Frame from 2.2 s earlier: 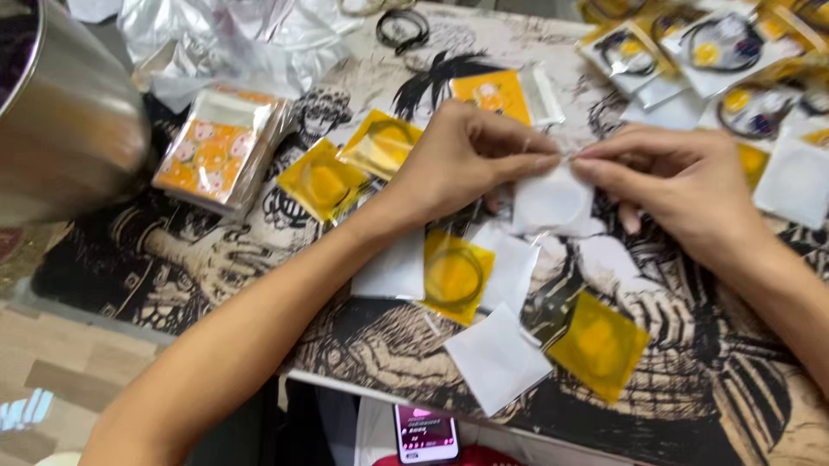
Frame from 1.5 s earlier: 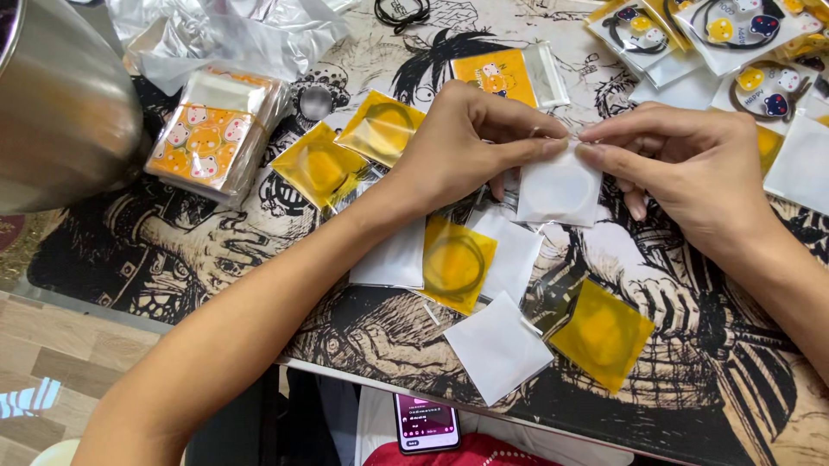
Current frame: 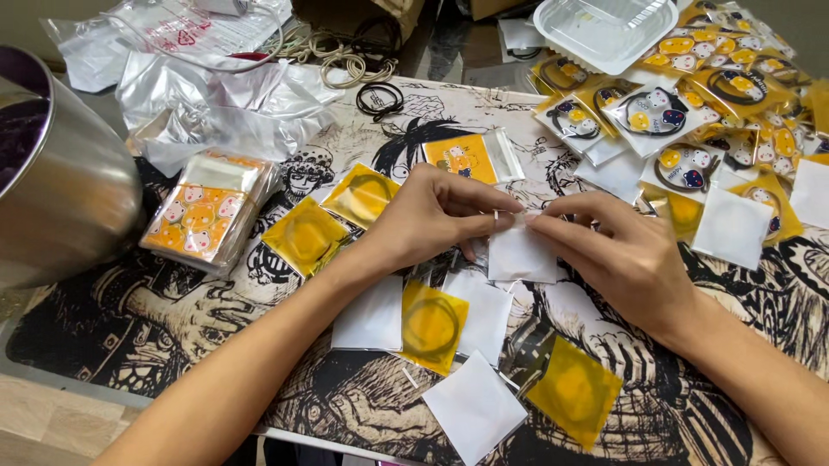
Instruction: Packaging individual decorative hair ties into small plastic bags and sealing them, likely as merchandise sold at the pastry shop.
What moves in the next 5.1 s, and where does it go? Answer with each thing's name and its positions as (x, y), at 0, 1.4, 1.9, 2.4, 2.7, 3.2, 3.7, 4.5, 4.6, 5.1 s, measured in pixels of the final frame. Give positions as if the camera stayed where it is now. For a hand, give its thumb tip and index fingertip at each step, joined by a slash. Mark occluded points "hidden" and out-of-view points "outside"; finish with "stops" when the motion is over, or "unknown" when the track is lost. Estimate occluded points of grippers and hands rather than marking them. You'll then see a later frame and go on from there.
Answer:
left hand: (514, 224)/(523, 210) (516, 214)/(524, 200) (501, 217)/(519, 204) (503, 242)/(516, 213) (499, 247)/(513, 217) (503, 247)/(517, 214) (500, 257)/(516, 215) (500, 253)/(516, 215) (500, 251)/(515, 215) (501, 228)/(519, 208)
right hand: (546, 236)/(534, 215) (549, 215)/(543, 193) (559, 222)/(545, 208) (545, 253)/(534, 228) (546, 248)/(540, 223) (552, 234)/(535, 217) (547, 240)/(527, 218) (565, 235)/(518, 226) (565, 234)/(517, 226) (561, 241)/(515, 224)

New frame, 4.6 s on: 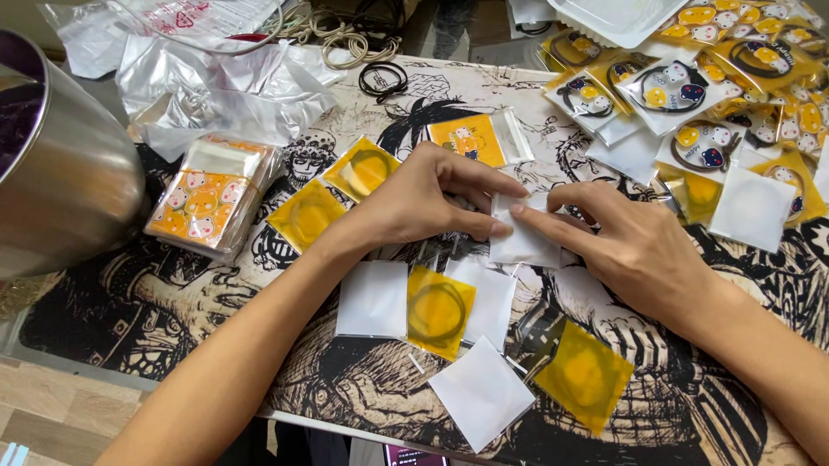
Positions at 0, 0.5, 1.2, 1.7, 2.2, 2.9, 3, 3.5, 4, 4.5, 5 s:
white-backed hair tie bag: (523, 234) (522, 235) (515, 225) (519, 229) (514, 213) (532, 200) (534, 199) (534, 198) (540, 203) (542, 214) (544, 212)
left hand: (508, 235)/(523, 197) (509, 210)/(527, 189) (514, 179)/(529, 162) (527, 192)/(535, 159) (516, 176)/(523, 142) (528, 178)/(540, 146) (528, 177)/(536, 145) (526, 179)/(536, 147) (546, 203)/(542, 142) (545, 206)/(549, 168) (542, 202)/(545, 166)
right hand: (575, 217)/(526, 208) (571, 224)/(523, 206) (575, 231)/(542, 216) (582, 244)/(547, 223) (560, 242)/(546, 228) (574, 187)/(576, 183) (577, 178)/(583, 173) (574, 184)/(579, 188) (579, 185)/(576, 185) (577, 193)/(572, 188) (596, 172)/(578, 175)

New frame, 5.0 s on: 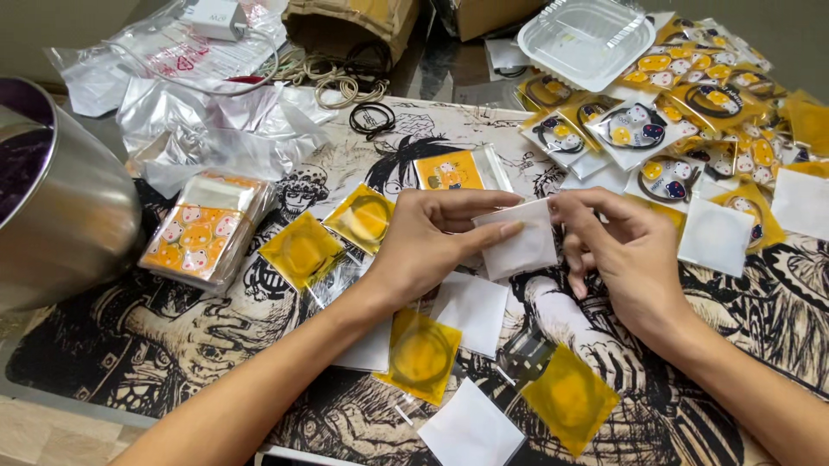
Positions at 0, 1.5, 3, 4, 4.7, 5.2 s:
yellow hair tie bag: (570, 397) (570, 397) (503, 241) (521, 180) (524, 214) (509, 217)
left hand: (514, 232)/(517, 199) (474, 209)/(466, 160) (506, 215)/(522, 204) (506, 217)/(511, 200) (515, 238)/(517, 203) (519, 237)/(524, 224)
right hand: (563, 204)/(549, 206) (769, 188)/(753, 163) (526, 207)/(522, 196) (551, 180)/(556, 148) (524, 251)/(501, 221) (538, 201)/(534, 198)

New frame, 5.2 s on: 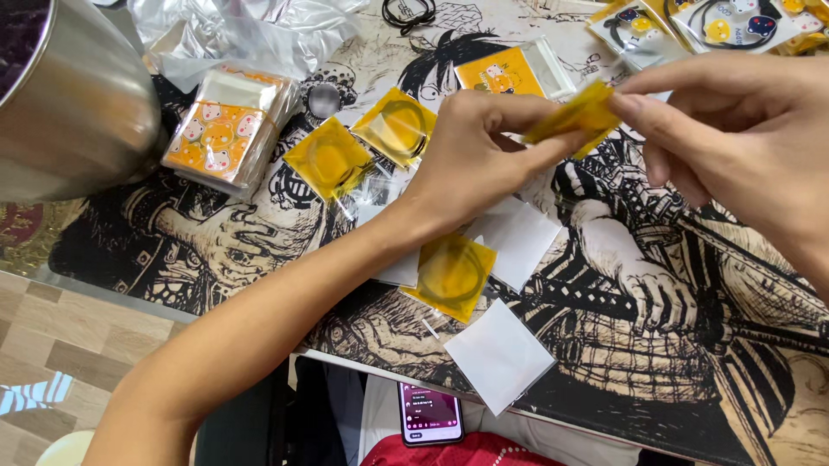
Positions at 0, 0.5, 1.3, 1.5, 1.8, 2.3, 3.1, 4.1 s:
yellow hair tie bag: (575, 118) (588, 153) (607, 190) (606, 188) (605, 188) (603, 195) stops
left hand: (586, 140)/(594, 126) (578, 112)/(601, 93) (594, 155)/(626, 128) (593, 154)/(626, 132) (597, 153)/(628, 130) (587, 148)/(605, 172) (598, 151)/(625, 127) (595, 146)/(612, 165)
right hand: (616, 96)/(610, 93) (601, 103)/(598, 87) (591, 110)/(594, 96) (594, 104)/(593, 93) (593, 99)/(590, 92) (589, 126)/(580, 104) (612, 138)/(603, 103) (612, 141)/(596, 109)

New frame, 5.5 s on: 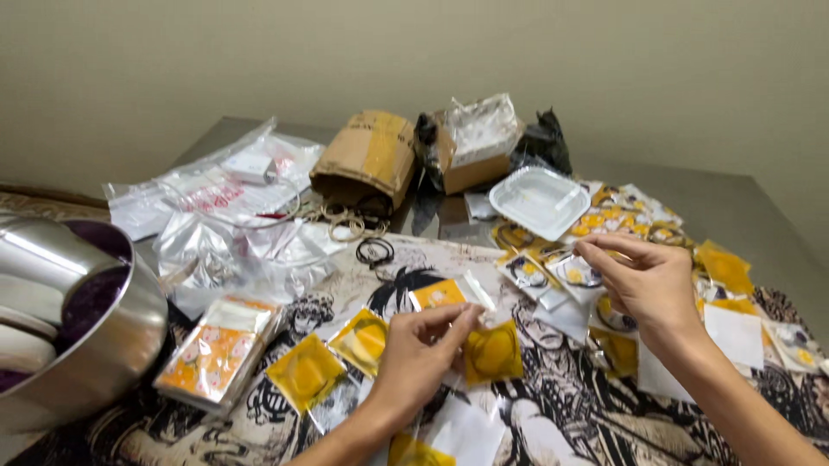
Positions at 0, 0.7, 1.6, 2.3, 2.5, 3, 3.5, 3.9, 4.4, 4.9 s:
yellow hair tie bag: (492, 352) (494, 355) (495, 358) (480, 331) (458, 323) (467, 338) (471, 346) (479, 353) (468, 341) (475, 342)
left hand: (476, 313)/(486, 319) (487, 321)/(495, 320) (490, 323)/(496, 322) (478, 316)/(479, 299) (468, 306)/(472, 292) (473, 317)/(477, 298) (475, 319)/(476, 295) (484, 329)/(484, 297) (461, 300)/(466, 293) (466, 305)/(468, 285)
right hand: (582, 248)/(577, 239) (475, 107)/(481, 102) (525, 113)/(516, 133) (491, 247)/(494, 272) (488, 284)/(487, 308) (492, 291)/(505, 312) (503, 290)/(501, 310) (507, 284)/(503, 306) (509, 249)/(492, 243) (498, 259)/(493, 267)

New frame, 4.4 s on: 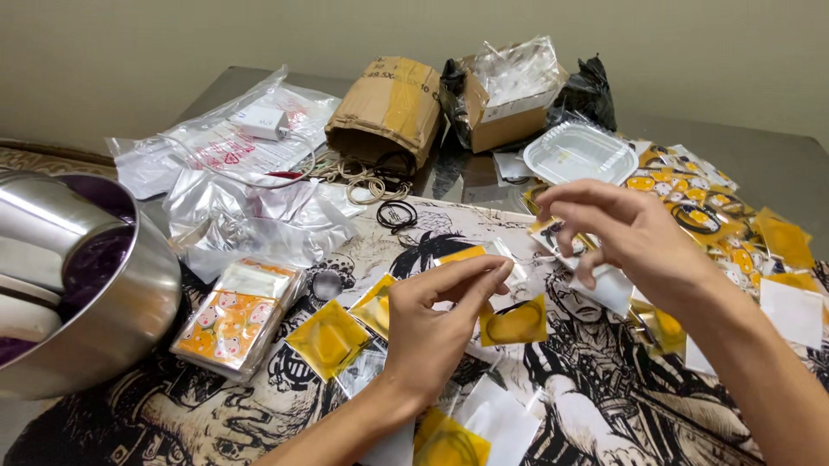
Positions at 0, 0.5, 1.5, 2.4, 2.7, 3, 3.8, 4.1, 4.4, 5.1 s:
yellow hair tie bag: (513, 318) (519, 319) (518, 317) (546, 342) (542, 338) (533, 341) (528, 344) stops
left hand: (506, 272)/(511, 265) (511, 278)/(512, 255) (523, 279)/(520, 278) (532, 297)/(543, 305) (544, 315)/(539, 302) (537, 316)/(534, 299) (521, 320)/(523, 300) (524, 321)/(527, 302) (517, 323)/(523, 302) (515, 337)/(520, 310)
right hand: (557, 215)/(536, 209) (542, 226)/(534, 235) (497, 61)/(508, 54) (560, 309)/(551, 301) (561, 309)/(555, 301) (560, 312)/(557, 299) (548, 322)/(545, 300) (549, 322)/(546, 310) (553, 322)/(551, 306) (560, 326)/(535, 324)

